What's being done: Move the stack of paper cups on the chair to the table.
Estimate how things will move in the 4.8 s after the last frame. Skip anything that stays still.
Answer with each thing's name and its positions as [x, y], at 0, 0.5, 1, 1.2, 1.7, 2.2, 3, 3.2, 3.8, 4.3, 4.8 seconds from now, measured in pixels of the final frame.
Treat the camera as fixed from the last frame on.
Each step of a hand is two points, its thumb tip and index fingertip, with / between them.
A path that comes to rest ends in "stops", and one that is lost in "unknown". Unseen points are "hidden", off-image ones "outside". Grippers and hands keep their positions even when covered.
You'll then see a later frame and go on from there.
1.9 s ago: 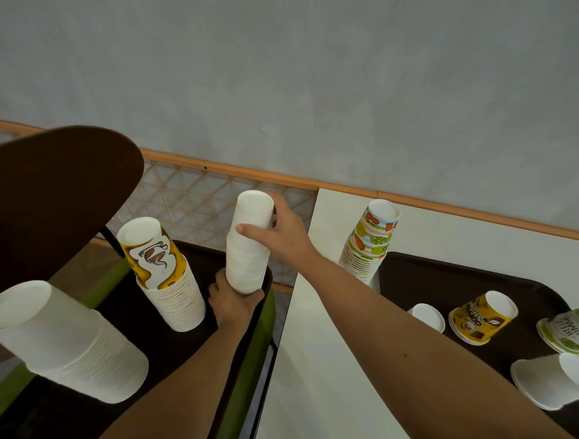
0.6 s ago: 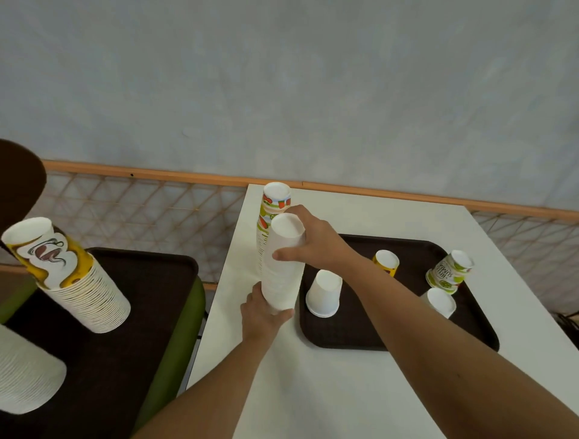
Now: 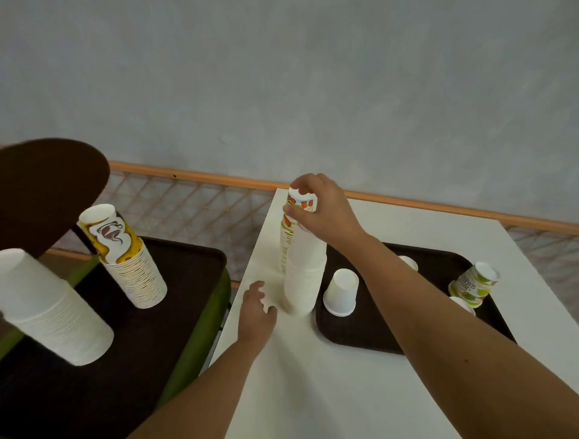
stack of white paper cups: [305, 267] [303, 253] stops
stack of yellow paper cups: [124, 257] [124, 257] [124, 257] [122, 256] [135, 248] [160, 236] [267, 290] [280, 297] [307, 309] [312, 316] [312, 316]
left hand: [272, 310]/[265, 284] [193, 305]/[179, 289] [158, 307]/[117, 303] [162, 297]/[115, 294] [165, 286]/[125, 280] [188, 283]/[154, 267] [290, 341]/[258, 313] [299, 344]/[267, 317] [315, 355]/[282, 324] [290, 375]/[272, 332] [160, 371]/[150, 352]
right hand: [285, 206]/[291, 187] [177, 236]/[184, 215] [90, 235]/[101, 188] [79, 234]/[112, 180] [98, 232]/[117, 208] [126, 221]/[147, 193] [243, 285]/[260, 249] [264, 292]/[277, 253] [294, 306]/[307, 258] [292, 276]/[313, 234] [146, 301]/[157, 262]

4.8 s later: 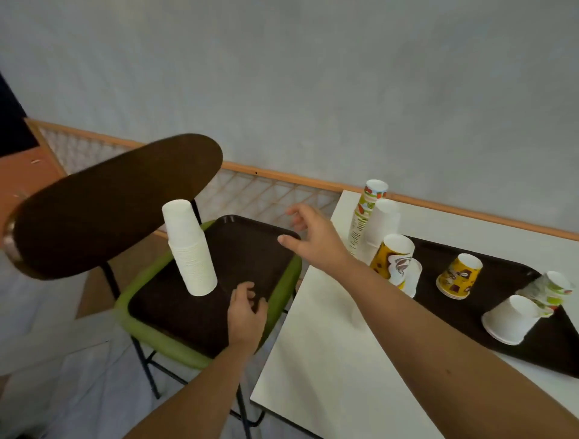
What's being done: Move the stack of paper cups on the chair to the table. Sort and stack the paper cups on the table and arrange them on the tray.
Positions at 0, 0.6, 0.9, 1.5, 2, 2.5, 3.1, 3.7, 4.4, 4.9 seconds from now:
stack of yellow paper cups: [387, 270] [387, 270] [387, 270] [387, 270] [387, 270] [387, 270] [387, 270] [387, 270] [391, 284] [410, 284]
stack of wide white paper cups: [190, 248] [191, 247] [194, 244] [211, 241] [269, 235] [322, 274] [332, 266] [337, 264] stops
left hand: [262, 301]/[255, 287] [198, 289]/[168, 269] [211, 283]/[182, 262] [220, 286]/[200, 264] [275, 288]/[258, 260] [332, 328]/[304, 294] [338, 314]/[317, 284] [323, 323]/[320, 310] [389, 335]/[362, 298] [401, 329]/[378, 293]
right hand: [277, 235]/[283, 212] [176, 232]/[197, 203] [158, 228]/[190, 197] [185, 223]/[210, 202] [245, 216]/[277, 187] [317, 252]/[328, 228] [341, 243]/[338, 225] [368, 215]/[371, 200] [389, 258]/[396, 232] [415, 263]/[436, 232]

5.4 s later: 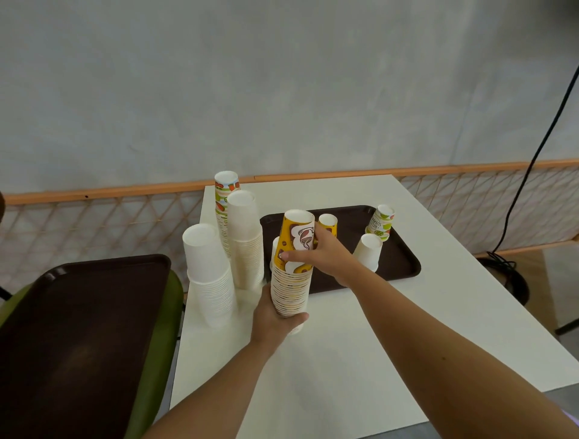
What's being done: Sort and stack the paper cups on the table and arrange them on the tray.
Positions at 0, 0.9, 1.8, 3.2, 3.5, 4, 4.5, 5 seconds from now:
stack of yellow paper cups: [292, 267] [345, 281] [310, 235] [311, 212] [324, 214] [333, 241] [323, 232] [311, 219]
few nested yellow cups: hidden [360, 206] [357, 165] [357, 221] stops
few nested yellow cups: hidden hidden hidden hidden [327, 180] [340, 179] [352, 143] [345, 178]
left hand: [309, 314]/[279, 280] [366, 309]/[330, 281] [336, 270]/[296, 247] [335, 243]/[295, 226] [342, 244]/[303, 227] [349, 252]/[310, 232] [343, 256]/[304, 239] [334, 244]/[294, 229]
right hand: [282, 253]/[294, 227] [344, 219]/[339, 190] [340, 171]/[350, 154] [330, 176]/[327, 170] [317, 195]/[309, 179] [324, 193]/[317, 171] [332, 154]/[334, 141] [329, 192]/[333, 171]

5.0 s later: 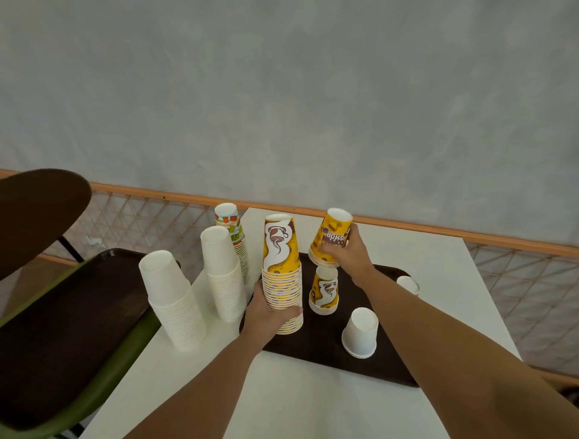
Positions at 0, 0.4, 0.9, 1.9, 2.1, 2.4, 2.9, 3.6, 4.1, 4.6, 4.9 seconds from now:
stack of yellow paper cups: [282, 272] [275, 270] [285, 270] [290, 299] [290, 288] [285, 281] [279, 279] [294, 275] [289, 303] [288, 292] [286, 287]
few nested yellow cups: [331, 237] [327, 264] [325, 282] [325, 282] [325, 282] [325, 282] hidden hidden hidden hidden hidden
few nested yellow cups: hidden hidden hidden [297, 226] [311, 207] [332, 217] [327, 275] [326, 283] stops
few nested yellow cups: hidden hidden hidden hidden hidden hidden hidden [295, 246] [293, 246] [304, 218] [331, 212]
left hand: [302, 307]/[271, 276] [295, 303]/[264, 273] [305, 305]/[275, 274] [307, 322]/[279, 286] [307, 319]/[278, 284] [303, 313]/[275, 282] [298, 310]/[270, 279] [314, 305]/[283, 272] [308, 312]/[278, 278] [305, 314]/[277, 283] [304, 312]/[276, 283]
right hand: [317, 247]/[335, 224] [316, 268]/[333, 244] [319, 225]/[319, 226] [288, 235]/[298, 213] [302, 216]/[310, 197] [319, 225]/[335, 208] [319, 265]/[336, 241] [287, 255]/[296, 232] [280, 254]/[291, 228] [294, 223]/[305, 202] [317, 217]/[335, 199]

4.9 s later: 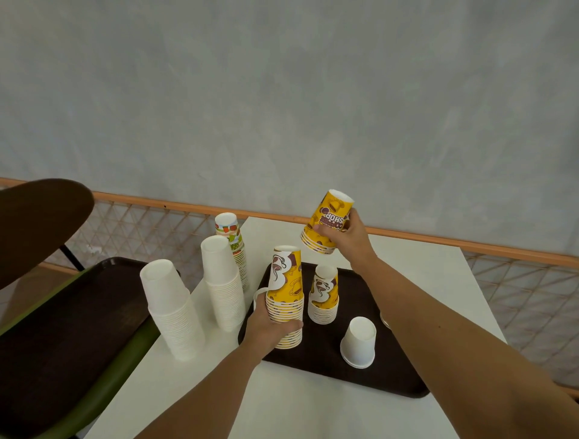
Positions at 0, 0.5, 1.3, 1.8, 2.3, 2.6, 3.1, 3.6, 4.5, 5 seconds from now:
stack of yellow paper cups: [285, 296] [281, 289] [290, 287] [284, 311] [280, 295] [282, 282] [287, 277] [299, 272] [303, 291] [295, 278]
few nested yellow cups: [328, 222] [328, 262] [318, 290] [318, 290] [318, 290] [318, 290] hidden hidden hidden hidden
few nested yellow cups: hidden hidden [290, 261] [287, 253] [326, 228] [328, 243] [324, 275] [326, 281] stops
few nested yellow cups: hidden hidden hidden hidden hidden hidden hidden hidden [307, 236] [338, 226]
left hand: [303, 321]/[274, 292] [299, 314]/[272, 286] [308, 312]/[281, 280] [300, 321]/[277, 286] [294, 319]/[272, 289] [298, 305]/[278, 281] [305, 299]/[283, 278] [317, 293]/[295, 270] [321, 301]/[298, 274] [312, 298]/[287, 273]
right hand: [315, 227]/[332, 209] [317, 267]/[334, 245] [281, 279]/[290, 254] [277, 266]/[288, 242] [312, 240]/[334, 219] [315, 256]/[334, 234] [316, 273]/[331, 243] [297, 248]/[314, 220] [297, 252]/[309, 225] [322, 239]/[344, 218]

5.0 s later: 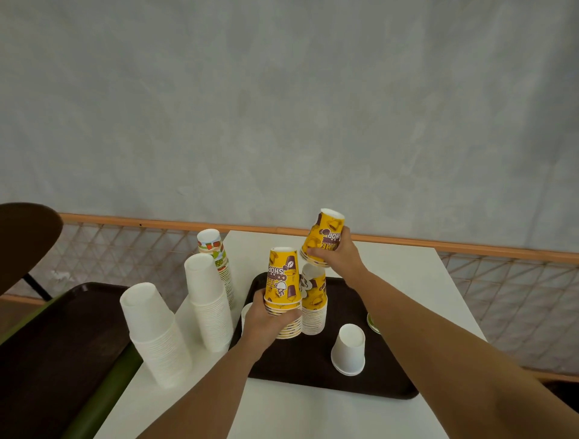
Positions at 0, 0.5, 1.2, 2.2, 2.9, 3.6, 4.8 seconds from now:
stack of yellow paper cups: [283, 291] [275, 290] [283, 282] [277, 288] [276, 282] [286, 266] [272, 266]
few nested yellow cups: [323, 237] [313, 278] [311, 288] [311, 288] hidden hidden hidden
few nested yellow cups: hidden hidden [282, 265] [316, 221] [313, 276] [314, 286] [314, 286]
few nested yellow cups: hidden hidden hidden hidden hidden [286, 249] [315, 243]
left hand: [301, 310]/[274, 286] [293, 307]/[267, 284] [302, 297]/[276, 275] [292, 307]/[271, 284] [291, 300]/[270, 280] [304, 283]/[279, 260] [289, 283]/[265, 270]
right hand: [307, 250]/[327, 228] [302, 271]/[321, 241] [278, 274]/[288, 249] [300, 236]/[317, 216] [302, 256]/[318, 237] [271, 266]/[277, 243] [299, 261]/[319, 233]

